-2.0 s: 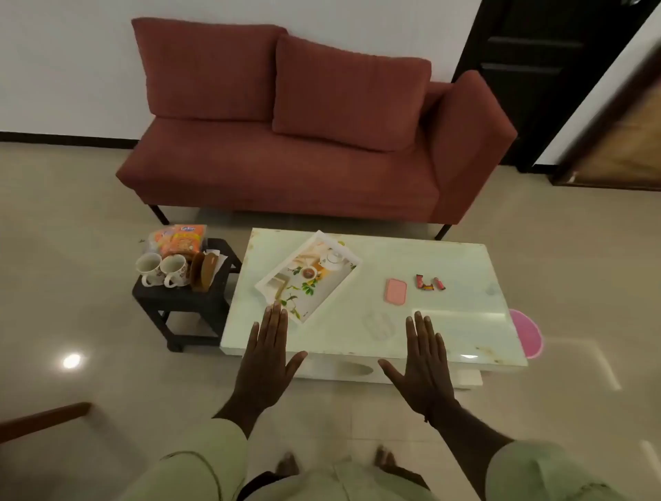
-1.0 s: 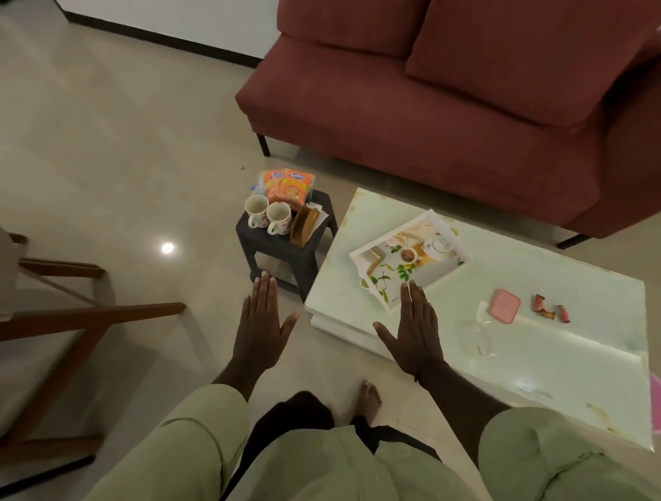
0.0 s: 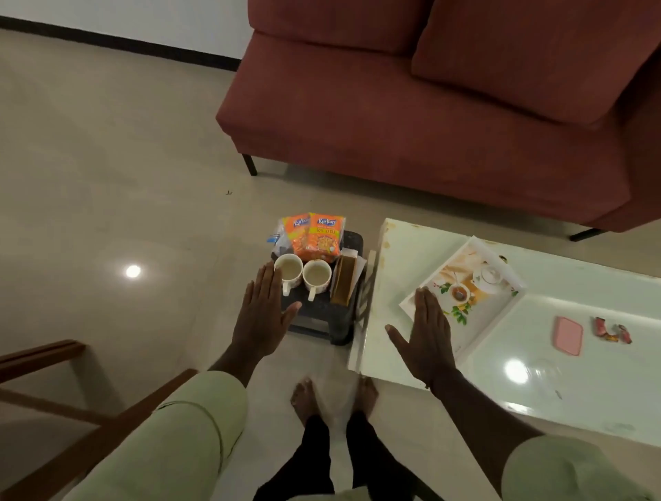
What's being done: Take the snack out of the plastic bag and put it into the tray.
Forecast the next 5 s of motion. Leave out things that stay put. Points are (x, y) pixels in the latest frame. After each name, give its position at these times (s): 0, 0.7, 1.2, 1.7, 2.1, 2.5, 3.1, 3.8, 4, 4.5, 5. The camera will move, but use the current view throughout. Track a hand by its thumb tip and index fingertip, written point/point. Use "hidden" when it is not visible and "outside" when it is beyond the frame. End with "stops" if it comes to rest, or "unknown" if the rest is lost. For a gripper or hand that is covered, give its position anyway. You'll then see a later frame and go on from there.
clear zip bag with blue seal: (309, 236) (309, 236) (310, 233) (317, 193) (421, 210) (607, 270) outside outside (658, 359) outside (656, 373)
left hand: (298, 303)/(277, 269) (290, 228)/(279, 226) (289, 228)/(279, 225) (300, 190)/(299, 189) (400, 231)/(390, 212) (589, 300)/(565, 270) outside/(655, 293) outside (644, 316)/(620, 303) outside (653, 360)/(660, 372)
right hand: (390, 326)/(420, 293) (333, 234)/(340, 238) (320, 226)/(329, 230) (341, 200)/(348, 198) (456, 239)/(460, 226) (643, 312)/(627, 281) outside outside outside outside/(642, 371) outside/(656, 378)

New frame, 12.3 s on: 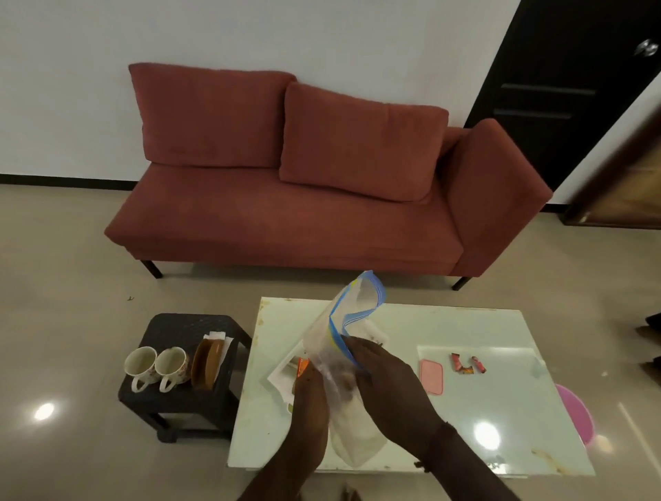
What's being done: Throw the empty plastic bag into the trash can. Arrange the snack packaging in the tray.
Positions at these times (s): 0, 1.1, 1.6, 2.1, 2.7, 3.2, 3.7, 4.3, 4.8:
clear zip bag with blue seal: (346, 367) (508, 436) outside outside outside (569, 405) (575, 406) (575, 406) hidden
left hand: (318, 367)/(324, 360) (505, 397)/(492, 385) outside outside (658, 412)/(637, 397) (584, 416)/(572, 400) (592, 400)/(567, 376) (625, 397)/(594, 363) (558, 409)/(531, 371)
right hand: (357, 369)/(332, 331) (541, 480)/(570, 410) outside outside outside (574, 415)/(566, 396) (614, 417)/(625, 400) outside (606, 406)/(624, 374)

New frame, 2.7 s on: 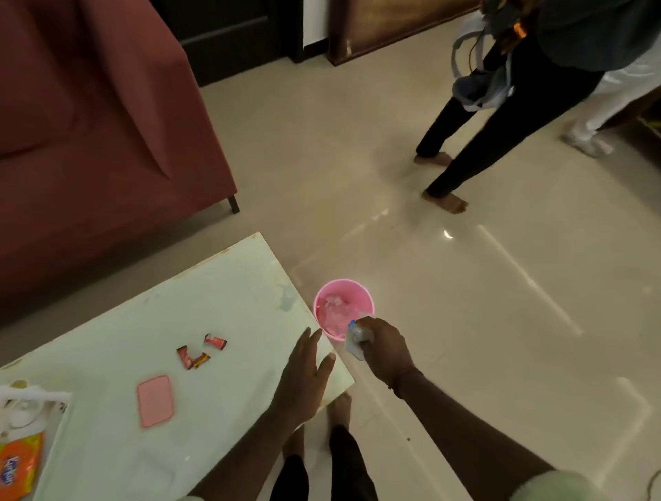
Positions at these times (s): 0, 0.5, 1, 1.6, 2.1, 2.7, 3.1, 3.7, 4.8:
clear zip bag with blue seal: (357, 339) (336, 307) (337, 311) (337, 311) hidden hidden hidden hidden hidden
orange Kurkure snack packet: (18, 467) (18, 467) (18, 467) (18, 467) (18, 467) (18, 467) (18, 467) (18, 467) outside
left hand: (332, 353)/(323, 332) (318, 347)/(310, 329) (308, 337)/(287, 316) (275, 378)/(237, 347) outside/(83, 478) outside outside outside outside
right hand: (362, 341)/(351, 342) (343, 315)/(334, 298) (348, 325)/(358, 296) (331, 343)/(344, 295) (213, 451)/(228, 384) outside/(50, 483) outside outside outside/(35, 466)

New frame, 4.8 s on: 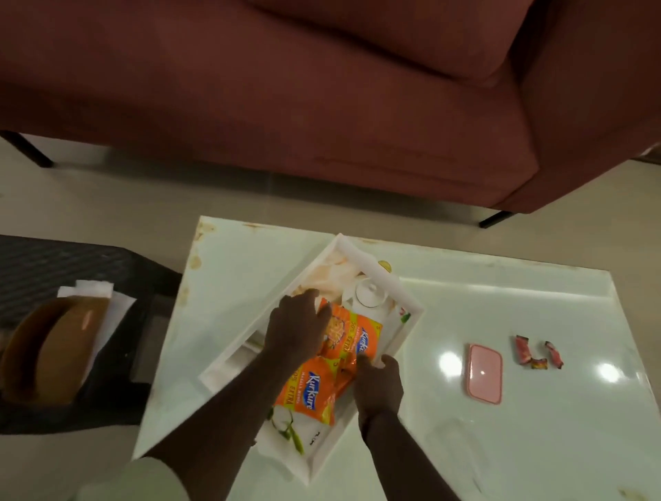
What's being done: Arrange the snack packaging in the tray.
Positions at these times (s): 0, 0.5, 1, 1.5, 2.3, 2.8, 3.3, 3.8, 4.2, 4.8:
orange Kurkure snack packet: (350, 336) (345, 267) (351, 268) stops
orange Kurkure snack packet: (339, 376) (339, 376) (339, 376) (336, 352) (392, 300) (401, 298) stops
orange Kurkure snack packet: (307, 386) (307, 386) (307, 386) (307, 386) (307, 386) (308, 379) (309, 374) (358, 303) stops
left hand: (330, 300)/(318, 293) (321, 272)/(310, 273) (320, 268)/(304, 275) (330, 333)/(312, 330) (380, 326)/(379, 330) (282, 344)/(277, 345) (267, 366)/(273, 375) (332, 324)/(333, 339) (321, 346)/(321, 348) (249, 431)/(221, 370)
right hand: (362, 352)/(379, 354) (379, 259)/(378, 257) (375, 255)/(395, 246) (341, 387)/(333, 410) (418, 284)/(413, 278) (351, 392)/(351, 394) (342, 388)/(335, 387) (390, 277)/(386, 279) (383, 294)/(389, 273) (304, 396)/(336, 342)

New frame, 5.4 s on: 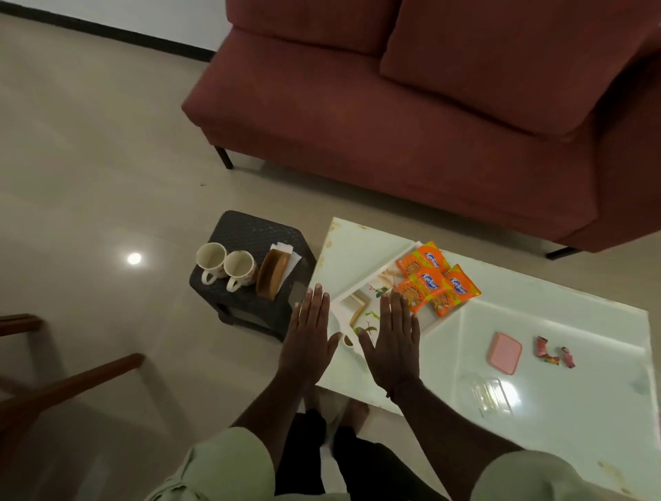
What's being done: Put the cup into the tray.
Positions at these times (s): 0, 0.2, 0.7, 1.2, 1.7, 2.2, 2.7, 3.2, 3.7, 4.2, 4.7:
white patterned mug: (212, 259) (212, 259) (212, 259) (212, 259) (211, 257) (201, 247) (306, 265) (373, 284) (390, 289) stops
white patterned mug: (240, 268) (240, 268) (240, 268) (240, 268) (239, 262) (242, 259) (339, 284) (403, 312) (412, 316) stops
left hand: (341, 332)/(323, 296) (314, 321)/(296, 285) (213, 285)/(200, 267) (203, 271)/(205, 278) (202, 275)/(207, 283) (191, 268)/(197, 279) (289, 283)/(290, 295) (356, 297)/(355, 308) (374, 300)/(372, 310) (378, 296)/(377, 306) (356, 308)/(355, 290)
right hand: (362, 327)/(387, 297) (340, 318)/(364, 285) (236, 287)/(263, 272) (223, 276)/(229, 281) (230, 278)/(220, 282) (231, 279)/(221, 284) (322, 303)/(311, 305) (383, 329)/(374, 328) (393, 331)/(387, 330) (395, 326)/(388, 325) (378, 327)/(397, 334)

